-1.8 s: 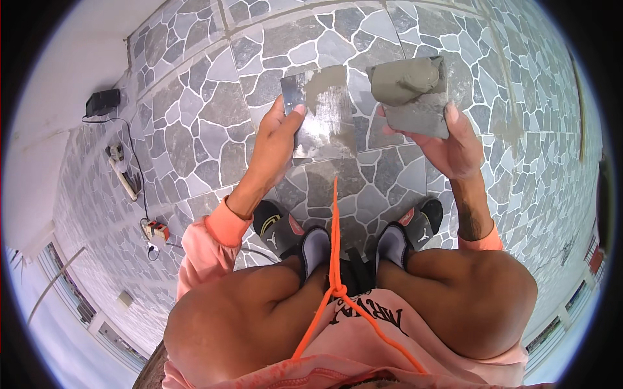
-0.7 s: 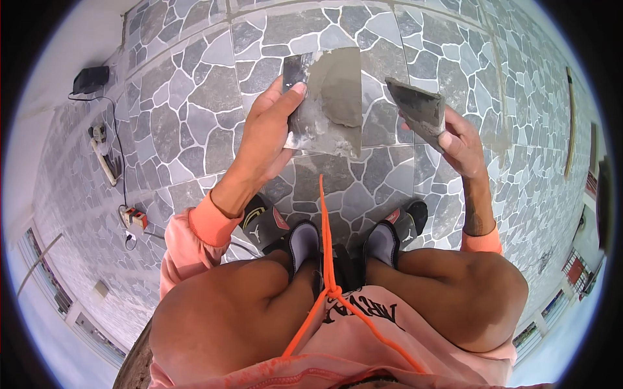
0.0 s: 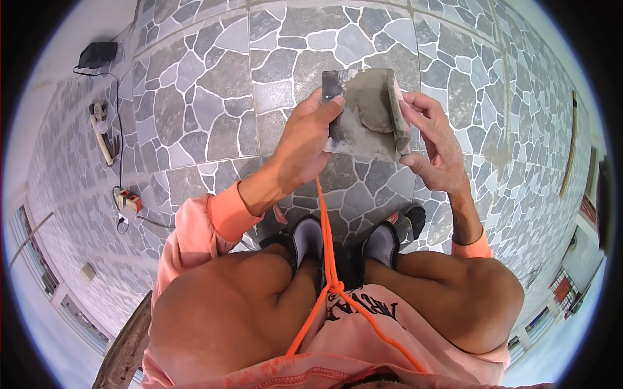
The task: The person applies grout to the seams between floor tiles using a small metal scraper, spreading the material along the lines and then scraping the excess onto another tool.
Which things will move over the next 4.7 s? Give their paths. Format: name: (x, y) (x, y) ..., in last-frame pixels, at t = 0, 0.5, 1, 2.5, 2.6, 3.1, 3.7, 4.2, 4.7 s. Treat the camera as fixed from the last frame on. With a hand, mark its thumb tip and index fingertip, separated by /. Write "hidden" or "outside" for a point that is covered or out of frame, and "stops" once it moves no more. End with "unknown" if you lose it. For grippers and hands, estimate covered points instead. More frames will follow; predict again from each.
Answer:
flat metal scraper blade: (359, 113) (346, 104) (348, 119) (284, 137) (283, 134) (289, 132) (297, 129) (301, 126) (304, 127)
small pink scraper: (400, 117) (425, 122) (408, 128) (432, 34) (428, 37) (429, 60) (433, 89) (429, 107) (427, 94)
left hand: (341, 98)/(355, 91) (332, 86)/(331, 74) (335, 98)/(339, 83) (266, 127)/(273, 114) (266, 123)/(273, 111) unknown
right hand: (400, 161)/(403, 105) (436, 163)/(430, 116) (424, 159)/(413, 121) (446, 43)/(426, 27) (447, 50)/(428, 32) (448, 75)/(429, 57) (451, 105)/(432, 82) (447, 121)/(434, 105) (447, 109)/(433, 91)

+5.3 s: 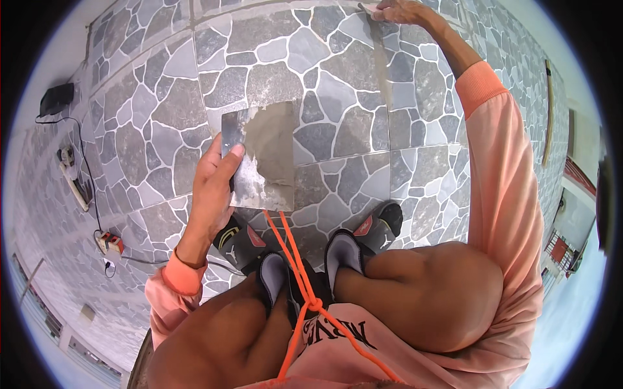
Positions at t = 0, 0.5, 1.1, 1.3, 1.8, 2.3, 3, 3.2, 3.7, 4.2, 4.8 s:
flat metal scraper blade: (260, 157) (254, 148) (267, 154) (272, 156) (268, 158) (270, 159) (275, 158) (275, 158) (278, 159) (279, 158) (296, 152)
small pink scraper: (368, 12) (363, 51) (405, 130) (402, 119) (398, 119) (398, 104) (396, 138) (397, 138) (399, 119) (394, 132) (411, 154)
left hand: (237, 149)/(245, 130) (236, 137)/(245, 121) (247, 142)/(256, 123) (254, 144)/(261, 125) (249, 145)/(257, 125) (252, 147)/(260, 128) (258, 144)/(267, 127) (258, 147)/(267, 127) (261, 146)/(269, 126) (261, 145)/(271, 126) (281, 139)/(289, 123)
right hand: (374, 7)/outside (367, 55)/(373, 46) (416, 140)/(408, 125) (417, 135)/(400, 111) (416, 134)/(400, 117) (417, 118)/(401, 104) (410, 152)/(395, 137) (408, 153)/(400, 138) (399, 137)/(403, 115) (391, 147)/(395, 135) (410, 166)/(413, 151)

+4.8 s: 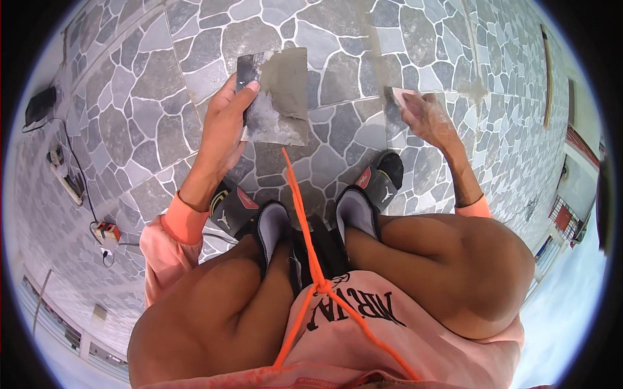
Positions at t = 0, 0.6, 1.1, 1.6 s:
flat metal scraper blade: (274, 97) (288, 96) (303, 94) (291, 88)
small pink scraper: (403, 100) (387, 113) (355, 87) (432, 101)
left hand: (255, 84)/(264, 71) (272, 82)/(280, 71) (293, 77)/(298, 63) (276, 74)/(287, 63)
right hand: (403, 112)/(405, 97) (394, 133)/(392, 114) (381, 115)/(356, 82) (434, 116)/(437, 99)

